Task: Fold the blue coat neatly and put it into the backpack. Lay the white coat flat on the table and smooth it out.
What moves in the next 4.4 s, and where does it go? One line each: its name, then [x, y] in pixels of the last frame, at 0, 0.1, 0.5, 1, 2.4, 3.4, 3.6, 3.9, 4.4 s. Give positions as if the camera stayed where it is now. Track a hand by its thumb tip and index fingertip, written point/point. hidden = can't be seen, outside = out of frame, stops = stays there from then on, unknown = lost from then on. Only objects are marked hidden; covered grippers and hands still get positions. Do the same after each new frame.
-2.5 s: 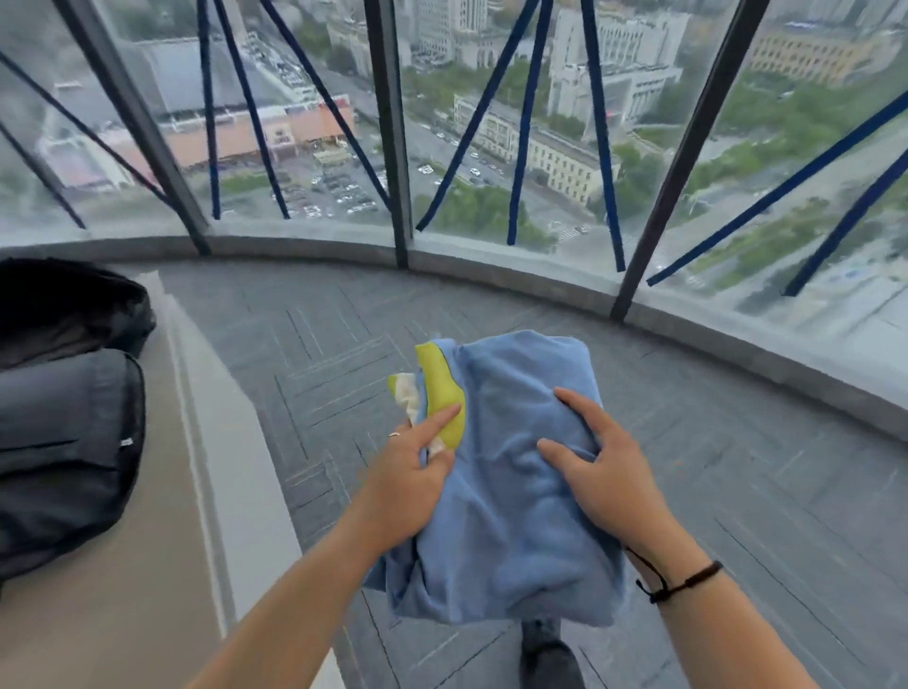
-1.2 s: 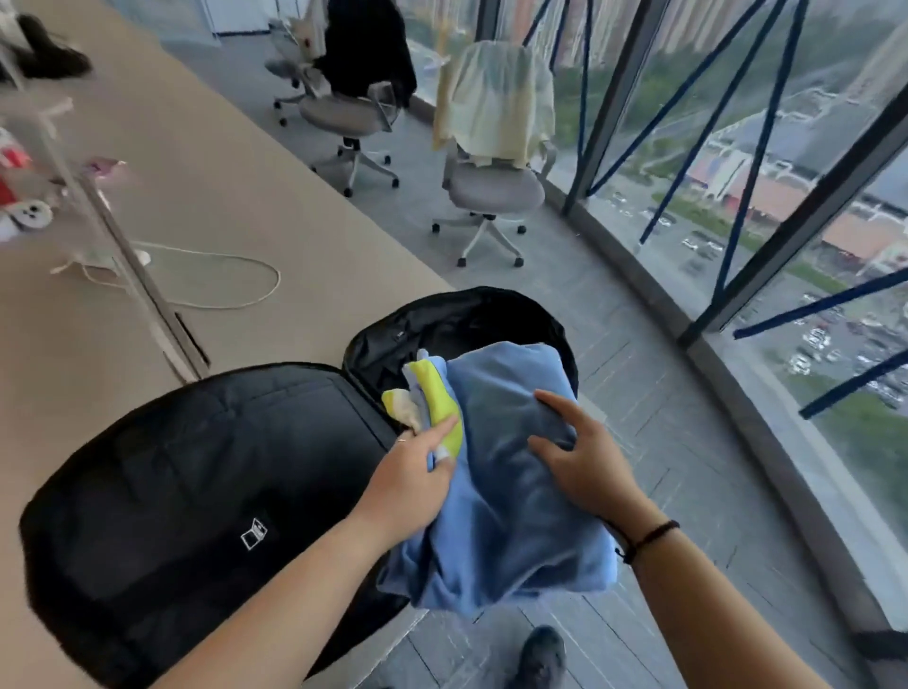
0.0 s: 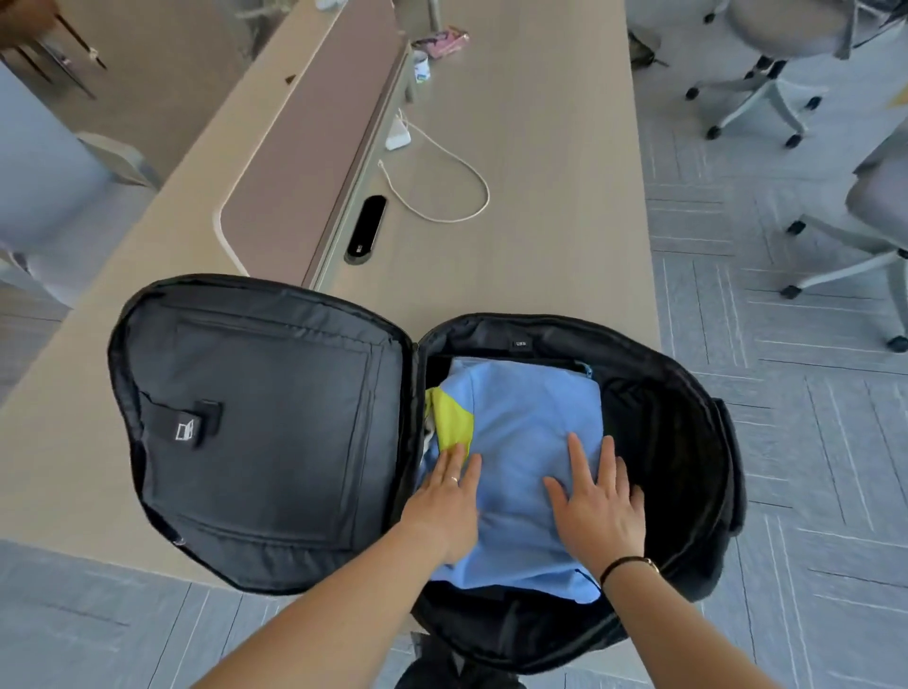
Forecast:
folded blue coat with yellow patch: [518, 476] [517, 476] [473, 462] stops
left hand: [472, 506]/[471, 448] [472, 511]/[469, 451] [366, 499]/[354, 423] outside outside outside outside outside outside
right hand: [549, 479]/[578, 434] [540, 484]/[569, 436] [428, 480]/[435, 436] outside outside outside outside outside outside

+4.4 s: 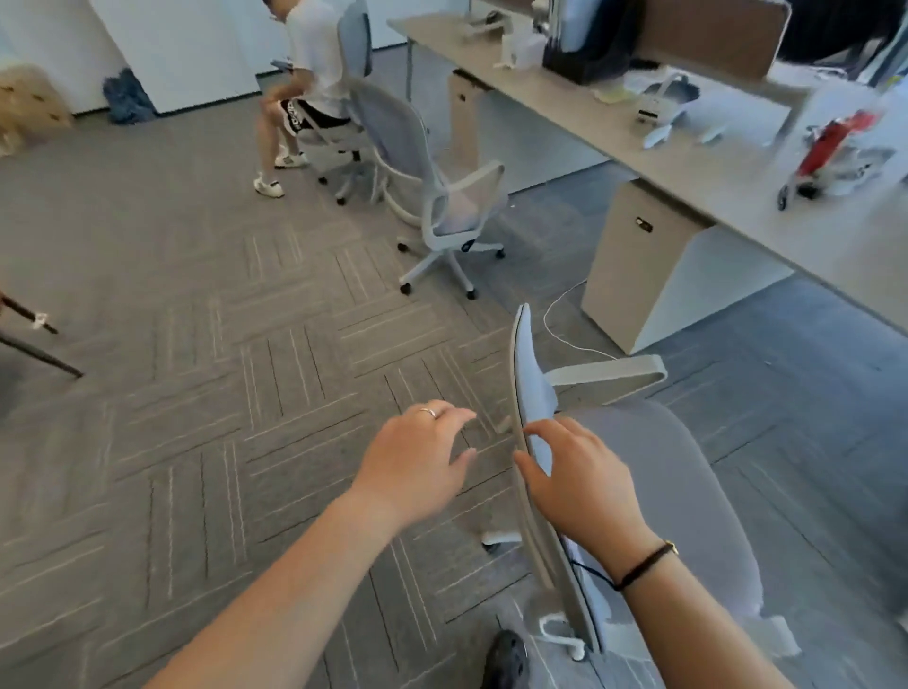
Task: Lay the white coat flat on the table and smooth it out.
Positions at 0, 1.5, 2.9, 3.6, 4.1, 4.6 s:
grey mesh-back office chair: [631, 490] [632, 483] outside outside outside [844, 401]
left hand: [476, 441]/[476, 402] [591, 421]/[580, 406] outside outside outside outside
right hand: [516, 446]/[521, 425] [628, 477]/[642, 507] outside outside outside outside

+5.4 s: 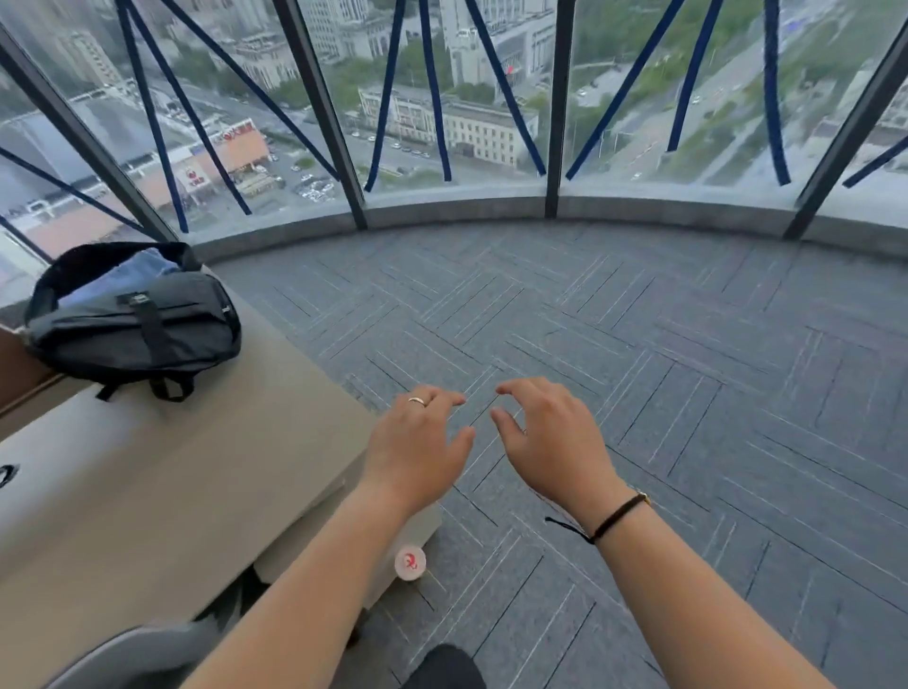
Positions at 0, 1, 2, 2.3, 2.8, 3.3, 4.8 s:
left hand: [471, 425]/[459, 395] [396, 179]/[392, 176] [240, 123]/[233, 125] [210, 122]/[201, 124] [145, 118]/[134, 122] [56, 127]/[44, 131] outside
right hand: [495, 410]/[499, 389] [410, 163]/[411, 158] [250, 104]/[248, 103] [210, 110]/[207, 111] [147, 110]/[141, 113] [57, 112]/[52, 116] outside

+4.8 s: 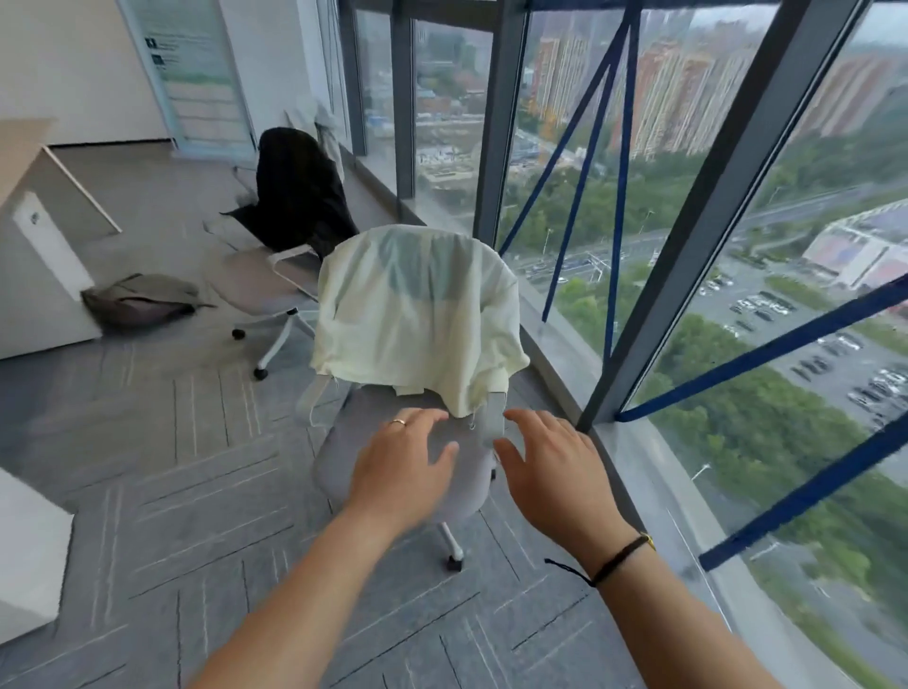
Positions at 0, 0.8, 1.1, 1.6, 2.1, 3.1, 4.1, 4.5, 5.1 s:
white hooded coat with green patch: [418, 315] [418, 315] [418, 315] [423, 315] [425, 305] [427, 316] [403, 264] [357, 283] [263, 437]
left hand: [453, 438]/[445, 410] [446, 243]/[439, 235] [430, 223]/[424, 215] [422, 233]/[420, 235] [420, 217]/[420, 231] [415, 239]/[412, 225] [350, 190]/[360, 185] [289, 201]/[296, 187] [212, 306]/[189, 284]
right hand: [499, 437]/[506, 411] [474, 245]/[476, 243] [467, 228]/[468, 227] [444, 233]/[444, 230] [446, 228]/[443, 234] [447, 240]/[446, 227] [393, 191]/[384, 193] [344, 200]/[342, 196] [253, 259]/[250, 267]

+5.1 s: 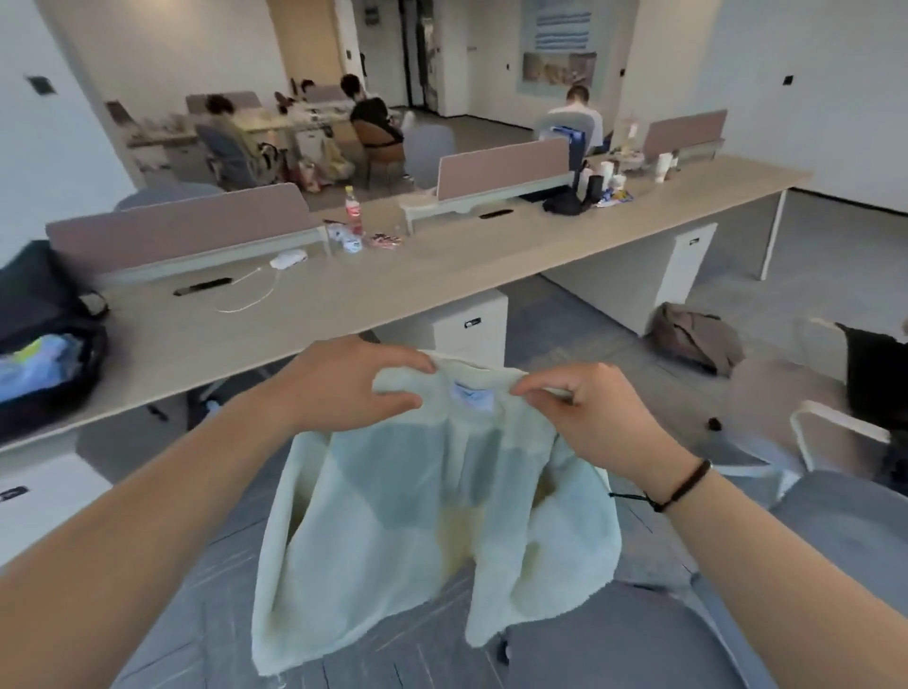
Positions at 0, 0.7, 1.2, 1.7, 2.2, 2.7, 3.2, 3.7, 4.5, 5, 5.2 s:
white hooded coat with green patch: [440, 504] [187, 466] [255, 376] [300, 295] [272, 236] [288, 282] [296, 319] [307, 311] [312, 319] [315, 312] [313, 309]
left hand: [424, 393]/[441, 364] [147, 387]/[168, 364] [201, 327]/[217, 310] [246, 253]/[256, 240] [230, 186]/[239, 177] [256, 258]/[264, 248] [287, 302]/[280, 295] [282, 296]/[279, 285] [291, 303]/[278, 303] [286, 289]/[272, 284] [282, 291]/[271, 283]
right hand: [528, 393]/[513, 396] [237, 364]/[269, 365] [276, 305]/[292, 305] [300, 230]/[322, 233] [274, 168]/[297, 172] [291, 249]/[302, 249] [306, 296]/[317, 291] [327, 285]/[320, 276] [327, 301]/[333, 293] [325, 281]/[327, 272] [317, 281]/[324, 270]

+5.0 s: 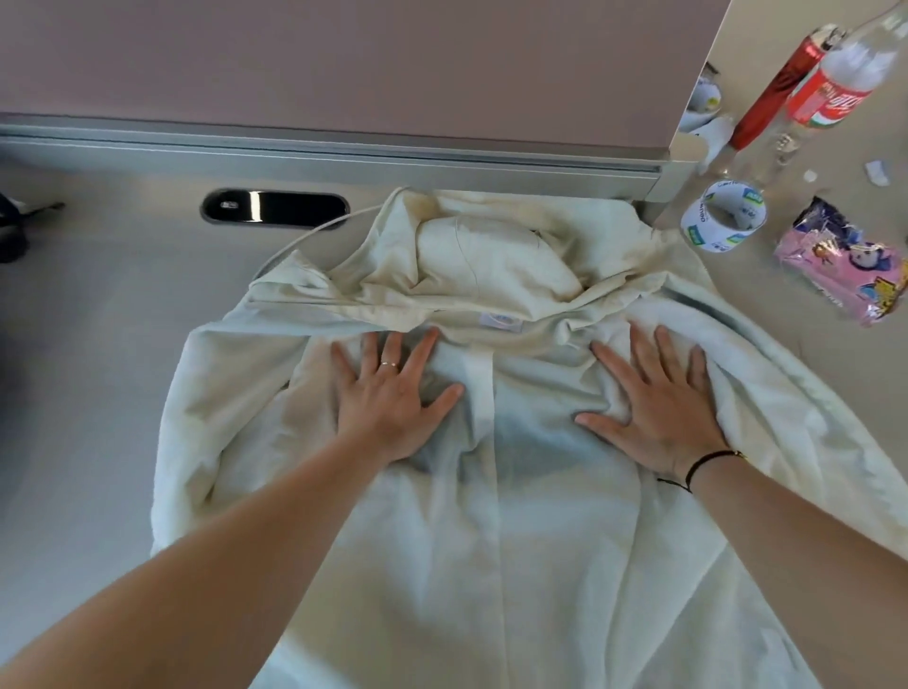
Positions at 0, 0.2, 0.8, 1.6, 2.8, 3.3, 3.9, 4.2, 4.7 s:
white hooded coat with green patch: [504, 476] [502, 476] [469, 475] [469, 475] [404, 459] [241, 496] [382, 518] [472, 555] [544, 514]
left hand: [457, 384]/[429, 324] [441, 409]/[426, 341] [152, 598]/[124, 558] [35, 653]/[32, 618] [201, 506]/[213, 497] outside outside/[25, 591] outside/[195, 655] outside/[229, 631]
right hand: [581, 409]/[602, 340] [556, 399]/[594, 344] [300, 587]/[304, 513] [288, 595]/[309, 511] [251, 400]/[244, 388] [124, 276]/[110, 276] [188, 429]/[235, 396] [170, 527]/[170, 445] outside/[490, 653]

